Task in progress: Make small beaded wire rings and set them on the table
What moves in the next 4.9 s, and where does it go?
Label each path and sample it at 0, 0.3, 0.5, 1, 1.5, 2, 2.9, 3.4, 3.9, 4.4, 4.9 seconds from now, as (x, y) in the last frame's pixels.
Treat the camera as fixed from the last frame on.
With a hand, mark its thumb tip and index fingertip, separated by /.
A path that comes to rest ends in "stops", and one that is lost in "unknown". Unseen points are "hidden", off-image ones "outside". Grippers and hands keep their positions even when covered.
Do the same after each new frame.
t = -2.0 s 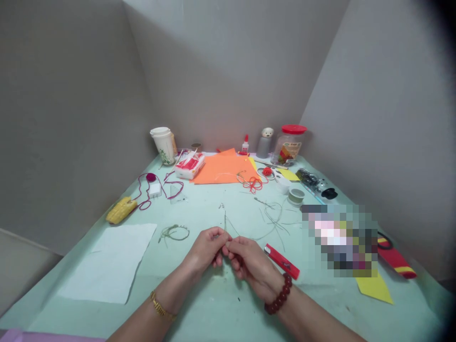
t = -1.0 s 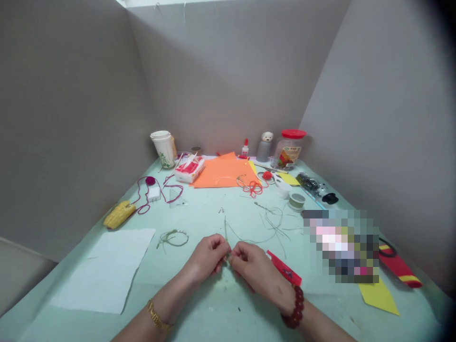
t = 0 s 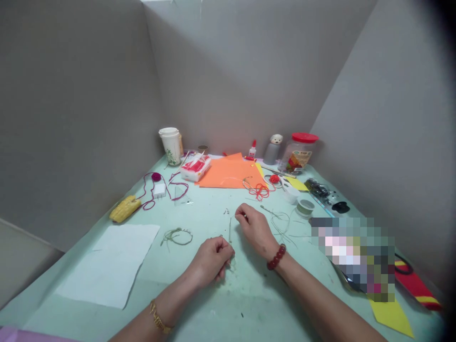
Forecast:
green braided cord with beads: (230, 239) (230, 240) (230, 239) (230, 242) (229, 241) (233, 248) (234, 250) (232, 249) stops
left hand: (233, 250)/(231, 255) (234, 250)/(231, 257) (235, 246)/(228, 256) (237, 248)/(234, 255) (234, 250)/(232, 258) (239, 260)/(238, 268) (244, 261)/(237, 274) (242, 261)/(234, 274) (234, 256)/(230, 268) stops
right hand: (242, 217)/(238, 222) (255, 233)/(250, 237) (235, 240)/(230, 237) (247, 268)/(248, 280) (251, 267)/(253, 280) (245, 276)/(247, 292) (237, 295)/(229, 286) (239, 293)/(229, 294) (253, 239)/(251, 249) (253, 234)/(251, 243) (231, 215)/(229, 217)

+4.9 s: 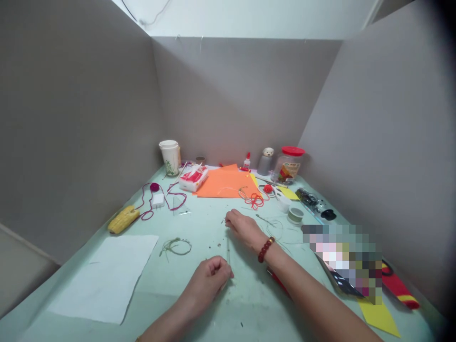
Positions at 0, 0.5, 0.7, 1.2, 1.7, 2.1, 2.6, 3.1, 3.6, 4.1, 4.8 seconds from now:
spool of green thread: (295, 215) (295, 215) (295, 215) (295, 215) (296, 208) (295, 204) (296, 207) (298, 210) (300, 214) stops
left hand: (234, 264)/(230, 278) (237, 265)/(227, 280) (236, 266)/(226, 280) (242, 271)/(225, 284) (243, 273)/(225, 285) (237, 270)/(224, 284) (234, 268)/(223, 283) (234, 272)/(225, 285) (231, 271)/(223, 287) (232, 274)/(226, 285) (230, 274)/(229, 283)
right hand: (229, 223)/(227, 225) (228, 224)/(228, 229) (235, 230)/(232, 233) (248, 245)/(242, 245) (289, 212)/(290, 210) (296, 214)/(293, 204) (295, 211)/(294, 202) (294, 209)/(290, 199) (227, 264)/(233, 278) (232, 260)/(235, 272) (237, 229)/(234, 230)

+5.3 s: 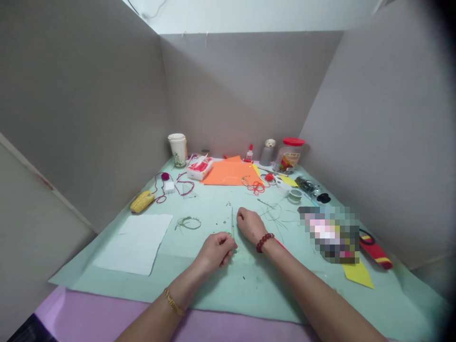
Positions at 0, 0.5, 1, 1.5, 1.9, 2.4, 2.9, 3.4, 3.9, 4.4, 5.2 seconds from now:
left hand: (236, 242)/(235, 249) (236, 244)/(237, 251) (239, 242)/(236, 250) (242, 239)/(239, 249) (242, 239)/(240, 247) (241, 235)/(240, 244) (236, 219)/(237, 222) (236, 214)/(237, 217) (236, 215)/(236, 217) (235, 215)/(235, 216) (234, 212)/(232, 215)
right hand: (242, 216)/(238, 220) (245, 226)/(240, 229) (240, 248)/(240, 257) (232, 253)/(232, 253) (232, 250)/(230, 256) (235, 258)/(232, 262) (234, 258)/(232, 264) (236, 257)/(237, 265) (238, 255)/(243, 262) (244, 211)/(239, 215) (238, 211)/(234, 211)

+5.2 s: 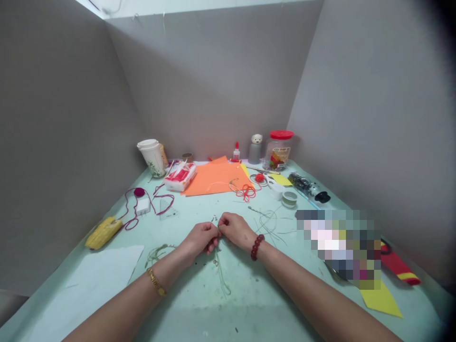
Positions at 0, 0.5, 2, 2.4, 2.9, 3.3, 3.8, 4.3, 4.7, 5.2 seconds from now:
green braided cord with beads: (217, 256) (218, 253) (220, 252) (221, 252) (221, 251) (226, 266) (225, 274) (225, 282) stops
red lighter: (287, 283) (287, 283) (287, 283) (287, 283) (287, 283) (287, 283) (287, 283) (288, 275) (308, 272) (308, 272)
left hand: (220, 232)/(219, 237) (226, 228)/(216, 236) (226, 225)/(217, 231) (226, 223)/(216, 231) (226, 223)/(217, 229) (231, 237)/(222, 242) (223, 248)/(220, 251) stops
right hand: (226, 230)/(221, 231) (223, 230)/(219, 228) (218, 227)/(221, 229) (218, 228)/(222, 227) (220, 226)/(222, 232) (230, 236)/(228, 237) (253, 231)/(251, 230) (290, 277)/(298, 287) (254, 257)/(248, 253) (226, 247)/(223, 255)

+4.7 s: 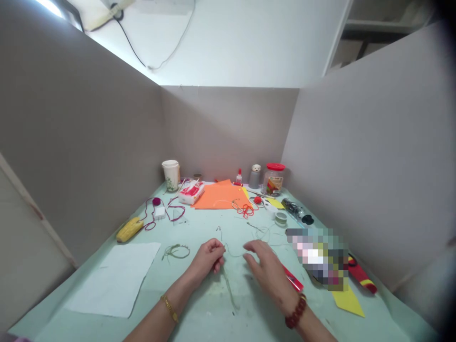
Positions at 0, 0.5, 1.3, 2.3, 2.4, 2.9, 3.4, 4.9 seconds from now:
green braided cord with beads: (225, 274) (224, 273) (233, 260) (235, 264) (234, 263) (233, 266) (238, 249) (227, 255)
left hand: (226, 247)/(222, 251) (227, 247)/(223, 252) (230, 281)/(232, 281) (237, 240)/(237, 237) (238, 240)/(238, 240) (237, 244)/(233, 246) (238, 265)/(235, 270) (224, 235)/(223, 234)
right hand: (248, 253)/(244, 251) (228, 245)/(225, 251) (245, 231)/(243, 236) (240, 236)/(238, 240) (239, 235)/(238, 240) (238, 239)/(237, 243) (247, 228)/(247, 233) (240, 274)/(244, 286)

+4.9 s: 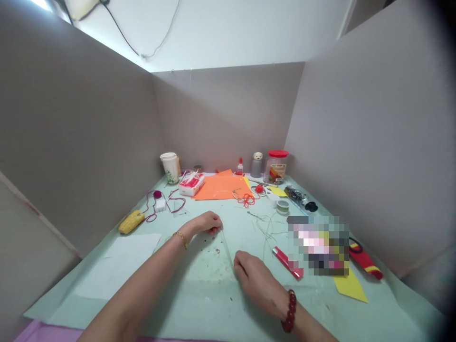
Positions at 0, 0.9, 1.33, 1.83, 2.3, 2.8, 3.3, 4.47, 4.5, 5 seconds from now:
left hand: (223, 225)/(223, 224) (231, 245)/(229, 250) (226, 235)/(228, 237) (226, 223)/(228, 226) stops
right hand: (237, 262)/(241, 274) (237, 266)/(240, 275) (238, 266)/(241, 275) (242, 270)/(246, 276) (239, 266)/(242, 274) (240, 260)/(240, 272) (238, 272)/(242, 280) stops

